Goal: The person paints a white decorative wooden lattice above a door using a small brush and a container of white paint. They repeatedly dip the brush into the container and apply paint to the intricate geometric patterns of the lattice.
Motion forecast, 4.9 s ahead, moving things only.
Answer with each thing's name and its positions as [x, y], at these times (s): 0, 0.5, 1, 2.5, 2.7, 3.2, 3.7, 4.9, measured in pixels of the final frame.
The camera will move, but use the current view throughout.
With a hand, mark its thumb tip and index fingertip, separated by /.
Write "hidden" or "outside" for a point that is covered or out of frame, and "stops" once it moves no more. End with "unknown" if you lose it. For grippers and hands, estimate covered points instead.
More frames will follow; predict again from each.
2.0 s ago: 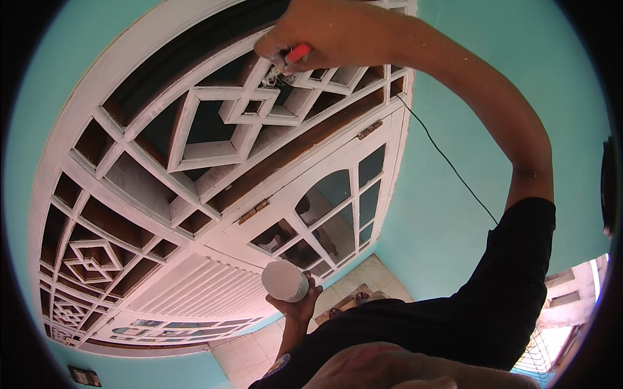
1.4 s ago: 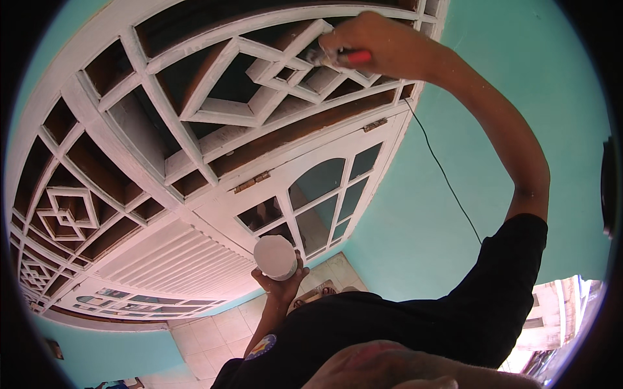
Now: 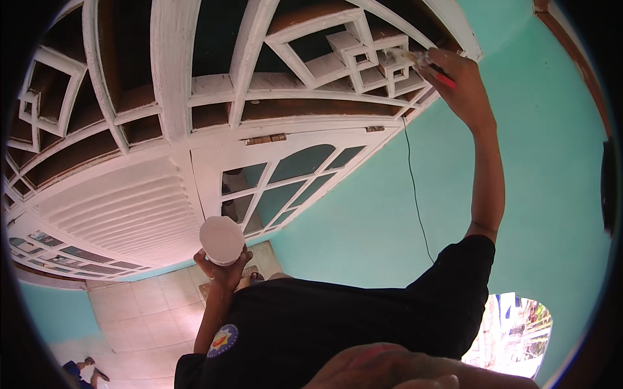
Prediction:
paintbrush with red-tipped handle: [422, 66] [396, 71] [407, 103] [336, 240] [319, 248] [283, 247] [289, 241] [336, 221]
white plastic paint cup: [222, 240] [234, 237] [223, 240] [260, 246] [281, 247] [257, 247] [256, 244] [259, 239]
left hand: [239, 253]/[231, 233] [241, 250]/[240, 231] [225, 247]/[230, 233] [239, 238]/[271, 234] [270, 248]/[287, 244] [242, 248]/[265, 239] [256, 251]/[265, 242] [245, 237]/[268, 234]
right hand: [426, 66]/[428, 58] [397, 77]/[395, 63] [411, 111]/[410, 96] [326, 242]/[331, 241] [315, 254]/[322, 245] [281, 257]/[284, 246] [283, 249]/[289, 239] [331, 218]/[337, 218]

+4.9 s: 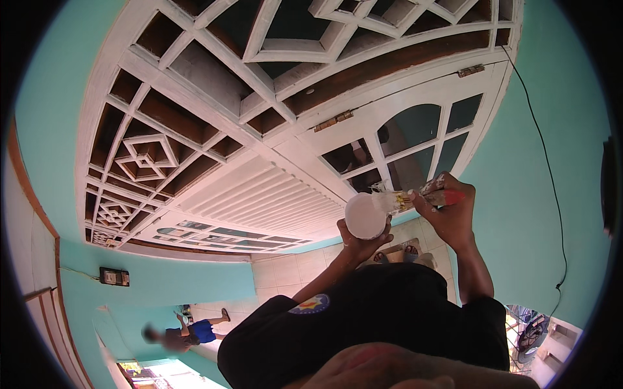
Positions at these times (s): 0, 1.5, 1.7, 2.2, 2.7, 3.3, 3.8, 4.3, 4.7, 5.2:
paintbrush with red-tipped handle: [419, 199] [419, 182] [422, 179] outside outside outside outside outside outside [433, 24]
white plastic paint cup: [367, 216] [363, 203] [364, 201] [360, 203] [354, 207] [350, 212] [353, 209] [355, 209] [360, 209] [363, 211]
left hand: [351, 214]/[378, 211] [343, 199]/[377, 193] [343, 200]/[377, 192] [335, 202]/[376, 193] [329, 207]/[372, 196] [331, 209]/[364, 199] [334, 209]/[370, 198] [337, 207]/[367, 197] [353, 210]/[376, 200] [344, 208]/[370, 195]
right hand: [411, 197]/[422, 196] [411, 177]/[431, 180] [418, 171]/[433, 176] outside/[469, 4] outside outside outside outside outside [425, 30]/[440, 28]

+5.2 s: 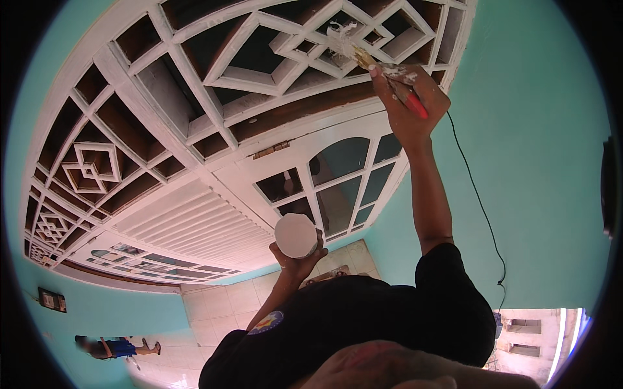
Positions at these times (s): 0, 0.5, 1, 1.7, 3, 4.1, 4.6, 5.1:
paintbrush with red-tipped handle: [378, 70] [351, 73] [348, 81] [342, 72] [343, 97] [400, 62] [407, 50] [396, 72]
white plastic paint cup: [296, 236] [292, 235] [292, 239] [288, 238] [281, 240] [286, 238] stops
left hand: [278, 233]/[302, 221] [272, 238]/[298, 226] [306, 248]/[301, 231] [294, 247]/[301, 234] [280, 244]/[293, 232] [266, 238]/[295, 226] [271, 239]/[300, 227] [265, 242]/[294, 228]
right hand: [370, 74]/[383, 73] [347, 76]/[361, 81] [338, 85]/[349, 87] [342, 74]/[349, 74] [340, 100]/[356, 101] [396, 62]/[411, 71] [407, 54]/[420, 60] [392, 73]/[402, 74]

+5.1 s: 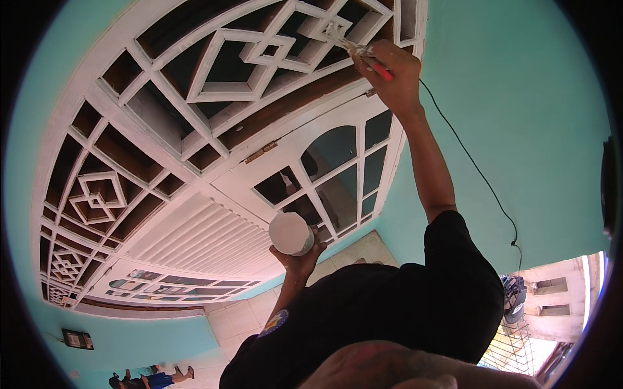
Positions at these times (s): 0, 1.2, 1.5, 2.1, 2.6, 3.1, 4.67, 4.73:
paintbrush with red-tipped handle: [359, 55] [381, 52] [351, 58] [400, 37] [402, 35] [336, 213] [322, 216] [326, 212]
white plastic paint cup: [291, 234] [256, 249] [255, 248] [269, 237] [274, 234] [322, 230] [312, 227] [313, 226]
left hand: [272, 242]/[298, 225] [243, 260]/[272, 233] [244, 257]/[271, 234] [253, 244]/[286, 225] [258, 235]/[287, 222] [302, 229]/[326, 221] [294, 233]/[315, 219] [297, 233]/[314, 221]
right hand: [357, 58]/[365, 56] [361, 32]/[374, 39] [343, 55]/[358, 57] [397, 34]/[409, 37] [398, 34]/[400, 30] [332, 222]/[341, 213] [316, 214]/[330, 209] [322, 209]/[336, 206]

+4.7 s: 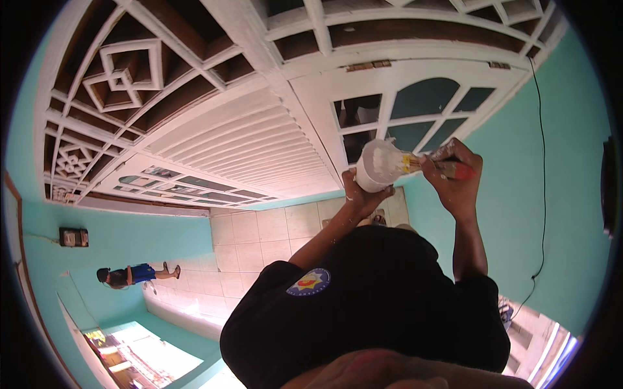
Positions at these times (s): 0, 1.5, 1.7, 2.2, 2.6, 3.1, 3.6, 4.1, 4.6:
paintbrush with red-tipped handle: [425, 165] [411, 135] [419, 144] [415, 183] [494, 137] hidden hidden hidden hidden
white plastic paint cup: [378, 166] [362, 158] [368, 160] [371, 165] [384, 157] [367, 157] [371, 152] [358, 154] [360, 158]
left hand: [359, 168]/[380, 161] [357, 175]/[358, 158] [379, 185]/[351, 166] [386, 183]/[378, 160] [363, 151]/[399, 159] [347, 149]/[384, 151] [352, 147]/[390, 148] [338, 154]/[377, 150] [340, 155]/[380, 152]
right hand: [423, 159]/[438, 163] [420, 128]/[432, 138] [423, 138]/[435, 144] [405, 180]/[420, 181] [504, 139]/[501, 146] [532, 29]/[530, 29] [526, 13]/[525, 15] [531, 12]/[529, 12] [564, 54]/[562, 61]

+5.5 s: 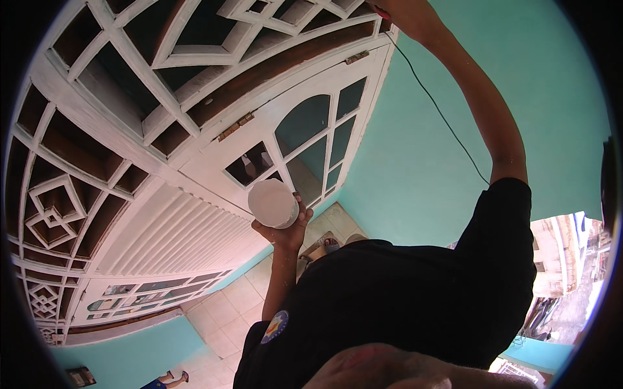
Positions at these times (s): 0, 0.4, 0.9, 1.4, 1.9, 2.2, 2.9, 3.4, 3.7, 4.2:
paintbrush with red-tipped handle: hidden hidden hidden [391, 1] [394, 1] outside outside outside outside outside
white plastic paint cup: [274, 204] [272, 200] [273, 199] [263, 197] [250, 190] [251, 192] [250, 193] [259, 189] [259, 189] [259, 197]
left hand: [251, 215]/[282, 186] [251, 214]/[283, 187] [253, 211]/[283, 187] [247, 202]/[280, 181] [241, 197]/[268, 174] [242, 198]/[269, 179] [244, 198]/[268, 177] [251, 197]/[276, 177] [251, 194]/[276, 175] [250, 201]/[278, 180]
right hand: [377, 5]/outside outside outside/[411, 10] [413, 3]/[415, 13] outside/[394, 3] outside outside outside outside outside

